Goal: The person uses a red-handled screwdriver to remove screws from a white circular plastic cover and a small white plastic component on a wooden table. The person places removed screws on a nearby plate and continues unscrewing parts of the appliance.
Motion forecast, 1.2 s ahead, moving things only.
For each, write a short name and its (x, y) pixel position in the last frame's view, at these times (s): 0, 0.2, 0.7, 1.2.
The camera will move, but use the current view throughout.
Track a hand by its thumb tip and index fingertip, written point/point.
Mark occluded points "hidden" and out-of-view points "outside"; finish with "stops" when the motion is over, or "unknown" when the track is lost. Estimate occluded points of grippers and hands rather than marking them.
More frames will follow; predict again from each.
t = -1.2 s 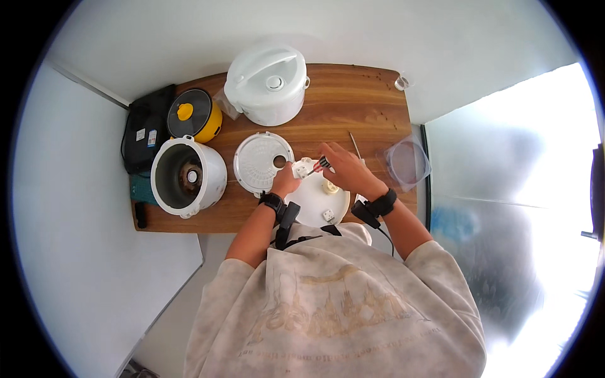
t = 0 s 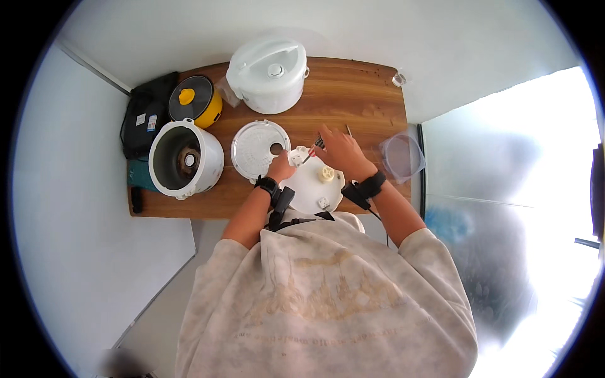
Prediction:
right hand: (319, 149)/(321, 134) (317, 147)/(321, 132) (315, 146)/(323, 134) (315, 149)/(333, 141)

